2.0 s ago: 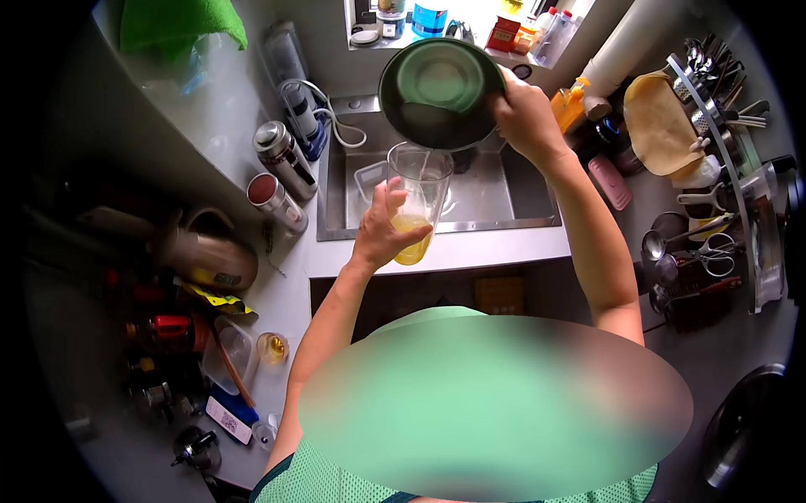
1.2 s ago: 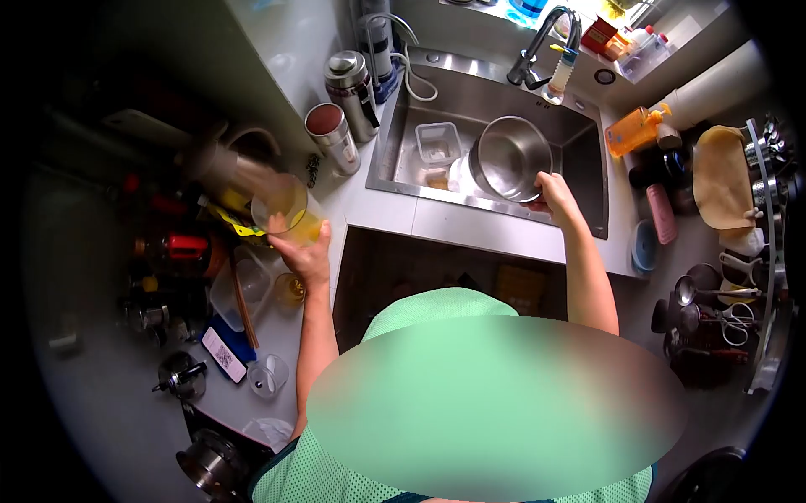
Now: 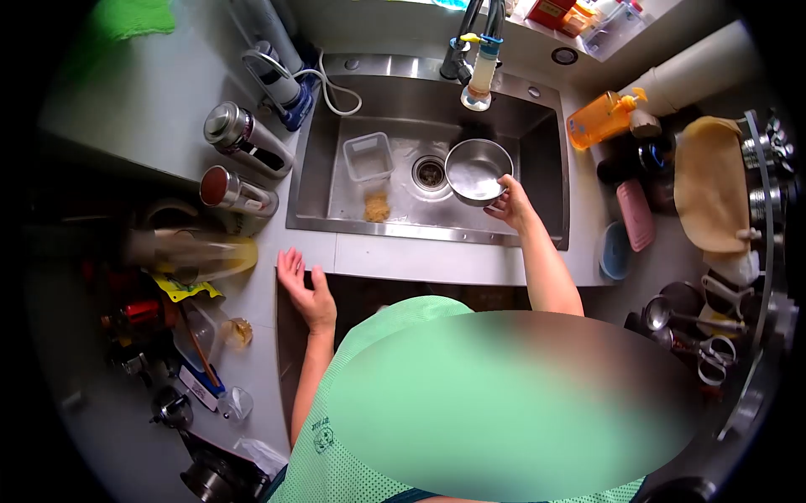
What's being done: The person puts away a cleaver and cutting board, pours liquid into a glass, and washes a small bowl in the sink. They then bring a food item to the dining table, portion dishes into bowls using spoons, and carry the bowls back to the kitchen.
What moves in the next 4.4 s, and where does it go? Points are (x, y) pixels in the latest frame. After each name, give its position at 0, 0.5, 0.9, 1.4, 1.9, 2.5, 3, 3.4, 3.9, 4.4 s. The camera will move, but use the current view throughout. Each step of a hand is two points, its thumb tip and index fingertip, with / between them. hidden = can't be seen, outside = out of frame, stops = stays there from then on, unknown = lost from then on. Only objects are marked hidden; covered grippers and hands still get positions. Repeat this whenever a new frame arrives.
stainless steel bowl: (479, 171) (474, 158) (459, 147) (461, 148) (418, 180) (322, 202) (389, 176) (489, 184) (507, 182) (508, 182)
clear square plastic container: (368, 158) (368, 158) (368, 158) (368, 158) (368, 158) (369, 160) (480, 151) (552, 141) (571, 151) (555, 148)
left hand: (315, 267)/(283, 252) (354, 239)/(329, 217) (353, 240)/(333, 215) (363, 233)/(348, 206) (385, 187)/(381, 181) (293, 224)/(291, 214) (362, 184)/(354, 174) (465, 180)/(460, 173) (485, 173)/(481, 173) (482, 179)/(484, 175)
right hand: (498, 181)/(495, 185) (483, 162)/(491, 165) (464, 172)/(484, 143) (472, 175)/(487, 140) (447, 168)/(435, 179) (381, 167)/(380, 178) (504, 177)/(501, 169) (571, 186)/(585, 168) (601, 192)/(629, 168) (582, 184)/(608, 157)

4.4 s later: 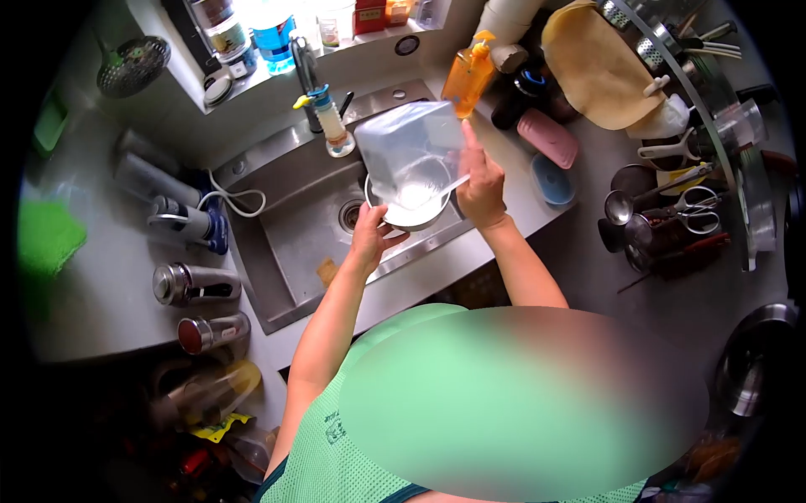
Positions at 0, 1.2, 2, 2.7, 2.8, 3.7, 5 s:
stainless steel bowl: (408, 194) (388, 205) (362, 220) (360, 204) (363, 214) (380, 179) (394, 183)
clear square plastic container: (413, 151) (440, 137) (486, 134) stops
left hand: (384, 208)/(386, 201) (372, 220)/(374, 222) (347, 241)/(334, 232) (340, 243)/(331, 240) (326, 255)/(320, 250) (313, 262)/(309, 258) (364, 239)/(362, 232)
right hand: (462, 159)/(468, 123) (468, 158)/(465, 144) (505, 149)/(488, 156) (392, 208)/(386, 195) (393, 212)/(388, 200) (389, 202)/(400, 163) (424, 200)/(416, 176)

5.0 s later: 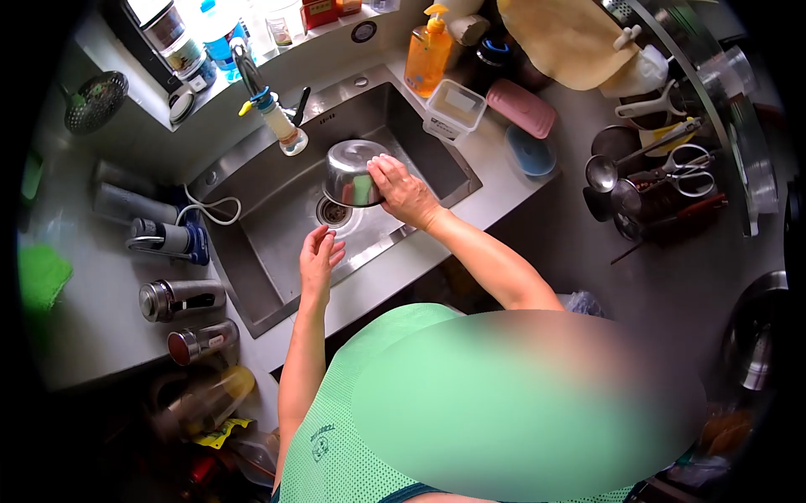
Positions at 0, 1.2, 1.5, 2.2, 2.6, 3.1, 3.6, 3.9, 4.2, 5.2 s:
stainless steel bowl: (355, 174) (469, 89) stops
left hand: (329, 234)/(328, 227) (310, 241)/(310, 234) (308, 246)/(308, 240) (270, 281)/(257, 270) (306, 324)/(298, 322) (321, 316)/(312, 317) (320, 310)/(317, 314) (451, 284)/(446, 285) (578, 322)/(580, 315) (635, 340)/(631, 344)
right hand: (386, 187)/(372, 164) (487, 93)/(484, 102) (490, 95)/(483, 104) (323, 239)/(326, 233) (315, 284)/(312, 281) (344, 270)/(342, 269) (385, 253)/(383, 251) (477, 284)/(472, 281) (580, 319)/(578, 314) (633, 361)/(642, 359)

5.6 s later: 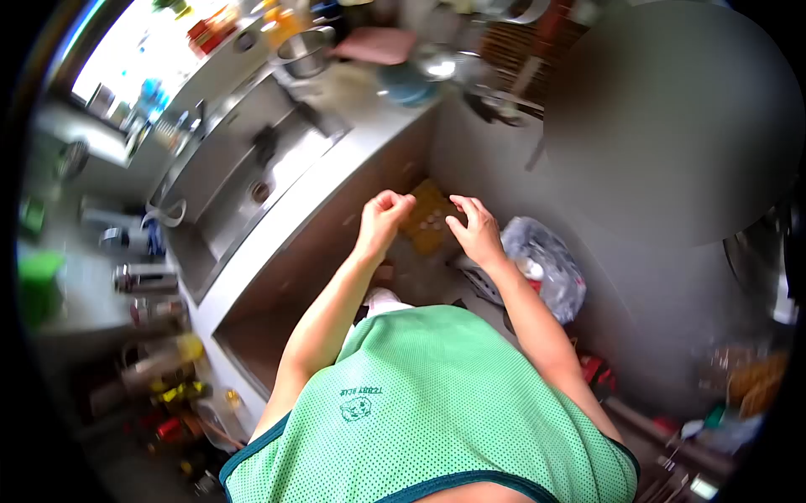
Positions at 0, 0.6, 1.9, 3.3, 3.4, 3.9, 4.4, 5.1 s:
tan loofah sponge: (246, 245) (246, 245) (274, 172) (395, 168) (452, 206) (589, 439) outside outside
left hand: (409, 201)/(402, 212) (205, 230)/(208, 236) (204, 237)/(208, 241) (367, 137)/(389, 145) (424, 156)/(448, 175) (605, 434)/(598, 452) (587, 502)/outside outside
right hand: (450, 218)/(457, 204) (245, 183)/(246, 181) (265, 173)/(263, 174) (402, 165)/(399, 150) (463, 211)/(461, 192) (592, 452)/(601, 443) outside outside

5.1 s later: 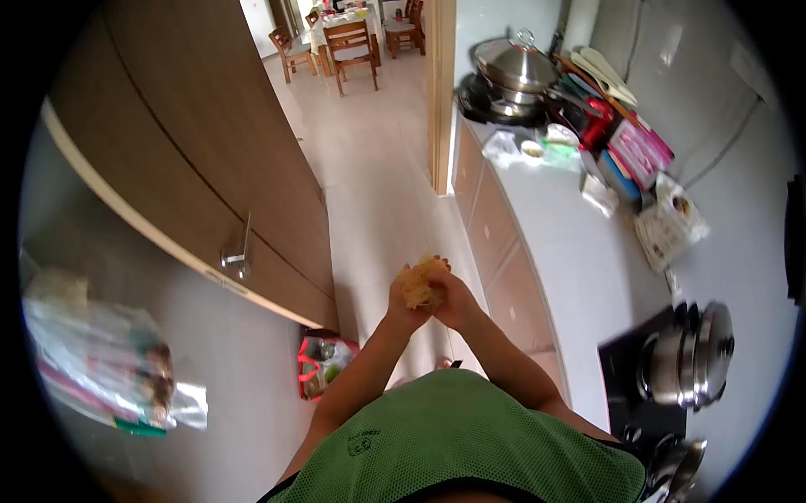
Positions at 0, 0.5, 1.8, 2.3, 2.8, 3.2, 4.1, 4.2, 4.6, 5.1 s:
tan loofah sponge: (422, 283) (367, 119) (389, 19) (391, 8) (402, 0) outside (370, 10) (369, 10) (370, 15) (373, 8)
left hand: (408, 263)/(436, 259) (362, 116)/(377, 110) (368, 21)/(375, 19) (377, 9)/(381, 8) (385, 2)/(389, 2) (375, 5)/(378, 5) (350, 14)/(350, 18) (350, 15)/(350, 18) (351, 15)/(350, 17) (356, 14)/(356, 16)
right hand: (432, 273)/(421, 266) (373, 111)/(366, 113) (392, 17)/(390, 19) (394, 6)/(391, 7) outside outside (365, 9)/(365, 11) (364, 10)/(364, 12) (364, 14)/(365, 16) (367, 8)/(367, 10)

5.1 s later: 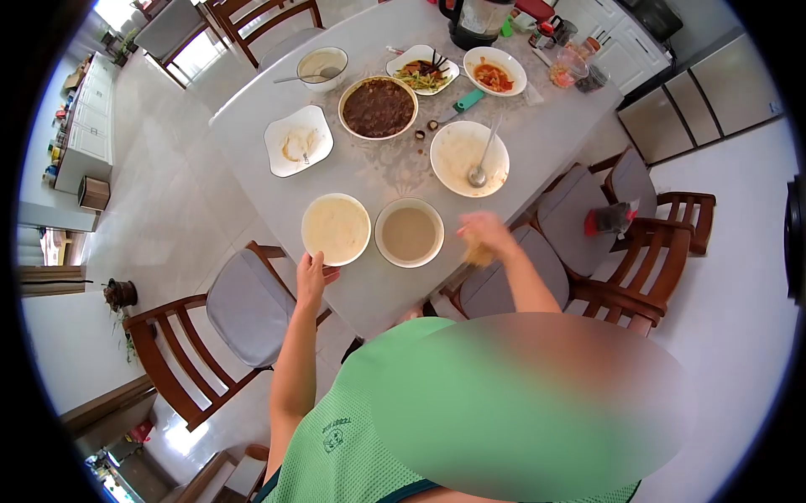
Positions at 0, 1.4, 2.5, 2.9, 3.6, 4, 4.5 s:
tan loofah sponge: (477, 251) (354, 165) (339, 184) (342, 181) (304, 181) (307, 159) (322, 183)
white bowl of pale porridge: (336, 229) (336, 230) (336, 230) (337, 229) (255, 226) (253, 184) (272, 171)
large empty white bowl: (470, 158) (299, 139) (285, 169) (282, 170) (273, 164) stops
long metal spoon: (481, 163) (313, 144) (290, 172) (288, 172) (283, 163) (298, 150) (315, 156)
square white plate: (298, 140) (282, 178) (279, 198) stops
left hand: (319, 253)/(325, 249) (276, 204)/(282, 202) (300, 238)/(306, 237) (305, 238)/(309, 242) (229, 244)/(237, 249) (228, 203)/(237, 210) (249, 191)/(256, 197)
right hand: (464, 217)/(460, 221) (337, 140)/(338, 147) (317, 164)/(325, 166) (316, 164)/(328, 159) (271, 158)/(280, 158) (298, 137)/(306, 138) (316, 154)/(314, 152)

